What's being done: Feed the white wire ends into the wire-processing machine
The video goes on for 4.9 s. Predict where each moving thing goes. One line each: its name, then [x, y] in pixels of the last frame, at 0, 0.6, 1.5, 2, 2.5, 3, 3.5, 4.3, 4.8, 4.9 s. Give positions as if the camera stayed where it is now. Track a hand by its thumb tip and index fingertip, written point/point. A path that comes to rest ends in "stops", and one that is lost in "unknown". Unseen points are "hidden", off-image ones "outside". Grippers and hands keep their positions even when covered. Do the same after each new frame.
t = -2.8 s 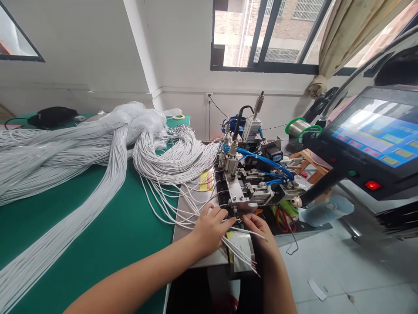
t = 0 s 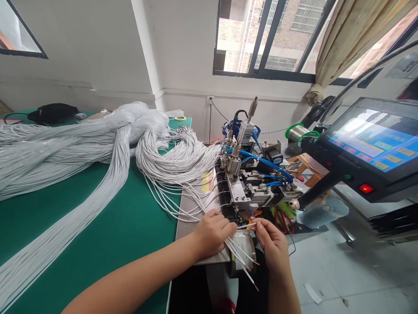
white wire: [243, 227] [241, 224] [238, 216] [239, 217] [239, 219] [237, 217] [241, 218] [235, 220] hidden hidden
white wire: [242, 251] [242, 249] [241, 242] [241, 245] [242, 247] [237, 245] [239, 248] [239, 250] [242, 233] [245, 233]
left hand: [232, 231]/[234, 229] [233, 227]/[233, 226] [222, 226]/[235, 217] [222, 229]/[237, 217] [226, 223]/[235, 218] [227, 223]/[232, 219] [224, 228]/[239, 218] [224, 224]/[231, 223] [225, 224]/[233, 217] [227, 226]/[237, 222]
right hand: [258, 223]/[253, 222] [255, 222]/[251, 221] [244, 215]/[244, 219] [244, 215]/[246, 223] [247, 216]/[246, 222] [245, 216]/[246, 224] [244, 216]/[247, 225] [259, 236]/[260, 248] [255, 243]/[254, 251] [256, 236]/[255, 240]

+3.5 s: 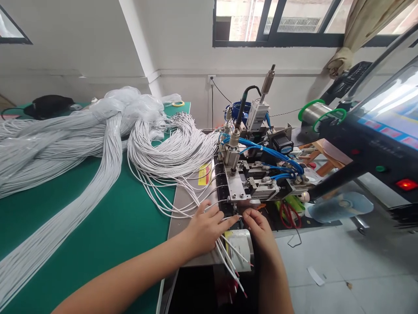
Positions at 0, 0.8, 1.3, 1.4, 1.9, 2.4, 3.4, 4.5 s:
white wire: [236, 250] [235, 253] [239, 234] [242, 235] [239, 224] [239, 217] [234, 217] hidden
white wire: hidden hidden hidden hidden hidden hidden [232, 257] [241, 234]
left hand: [220, 227]/[237, 216] [219, 224]/[228, 221] [220, 223]/[230, 216] [222, 226]/[234, 222] [223, 226]/[231, 223] [218, 226]/[235, 218] [221, 225]/[230, 217] [229, 229]/[227, 230]
right hand: [244, 214]/[247, 223] [258, 239]/[260, 250] [254, 248]/[253, 254] [256, 239]/[255, 242] [251, 219]/[249, 224] [244, 216]/[247, 225] [252, 258]/[252, 268] [255, 235]/[255, 240]

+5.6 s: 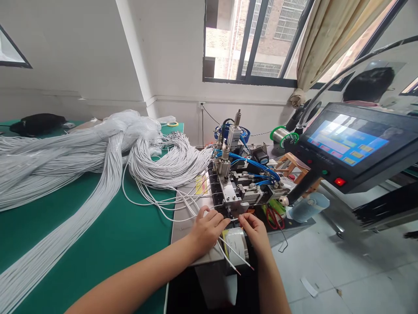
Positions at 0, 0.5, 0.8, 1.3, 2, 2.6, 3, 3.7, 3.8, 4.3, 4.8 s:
white wire: [235, 253] [235, 250] [235, 248] [235, 245] [236, 248] [234, 252] [230, 259] [243, 236] [240, 233] [233, 218] [232, 217]
white wire: [227, 259] [227, 258] [227, 258] [228, 256] [228, 258] [224, 259] [224, 260] [232, 262] [228, 258] [219, 256] [221, 253]
left hand: [220, 224]/[229, 221] [219, 224]/[229, 219] [218, 225]/[229, 219] [220, 223]/[229, 218] [217, 228]/[231, 218] [218, 226]/[225, 219] [216, 222]/[220, 212] [227, 241]/[236, 236] [225, 238]/[234, 232] [216, 230]/[227, 220] [218, 228]/[231, 218]
right hand: [239, 216]/[240, 222] [238, 216]/[240, 223] [239, 217]/[240, 224] [239, 217]/[239, 225] [236, 215]/[240, 224] [249, 229]/[251, 241] [248, 271]/[249, 276] [252, 232]/[253, 236] [247, 227]/[249, 232] [238, 216]/[239, 223] [235, 215]/[240, 223]

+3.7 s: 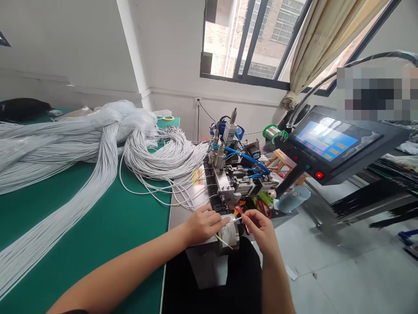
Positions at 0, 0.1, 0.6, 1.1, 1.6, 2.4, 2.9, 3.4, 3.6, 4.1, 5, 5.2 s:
white wire: [235, 220] [233, 217] [226, 207] [226, 206] [224, 207] hidden hidden hidden hidden hidden hidden hidden
white wire: [225, 242] [221, 238] [213, 239] [214, 237] [212, 238] [215, 234] [230, 215] [229, 217] [229, 217] [228, 212] [226, 207] [225, 206]
left hand: [221, 224]/[229, 220] [219, 222]/[228, 217] [211, 217]/[221, 208] [212, 216]/[224, 207] [214, 213]/[219, 207] [216, 216]/[224, 210] [218, 218]/[224, 216] [218, 220]/[223, 219] [220, 221]/[223, 218] [220, 214]/[222, 212] [213, 213]/[222, 208] [213, 213]/[221, 207]
right hand: [244, 216]/[244, 221] [239, 212]/[240, 217] [232, 204]/[232, 211] [229, 204]/[233, 211] [232, 207]/[233, 215] [216, 241]/[210, 234] [240, 216]/[238, 214] [238, 217]/[233, 214] [237, 213]/[234, 212] [238, 210]/[233, 209] [230, 205]/[230, 209] [229, 204]/[231, 209]

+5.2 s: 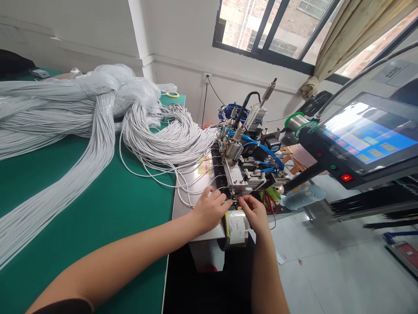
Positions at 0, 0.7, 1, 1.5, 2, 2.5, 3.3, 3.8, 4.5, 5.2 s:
left hand: [221, 207]/[231, 202] [222, 208]/[232, 202] [223, 207]/[234, 202] [227, 210]/[238, 206] [229, 210]/[240, 207] [227, 212]/[240, 209] [228, 213]/[240, 209] [228, 213]/[240, 208] [229, 207]/[235, 202] [226, 207]/[235, 202]
right hand: [240, 199]/[240, 204] [241, 199]/[241, 203] [243, 202]/[244, 206] [246, 203]/[246, 207] [248, 201]/[247, 204] [249, 201]/[248, 206] [249, 202]/[248, 207] [248, 201]/[247, 207] [244, 200]/[244, 206] [243, 199]/[242, 204]

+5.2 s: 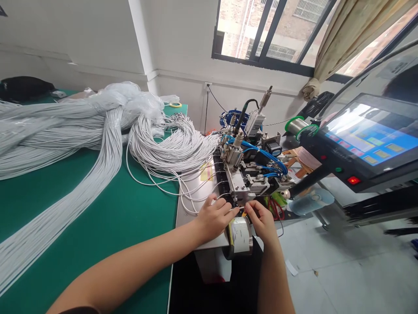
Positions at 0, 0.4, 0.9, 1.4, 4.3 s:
white wire: [241, 208] [238, 207] [240, 206] [229, 203] hidden
left hand: [228, 214]/[238, 208] [226, 214]/[236, 207] [225, 215]/[238, 207] [223, 213]/[226, 201] [190, 109]/[194, 118]
right hand: [246, 205]/[245, 210] [242, 205]/[243, 211] [243, 205]/[243, 212] [259, 217]/[255, 220] unknown

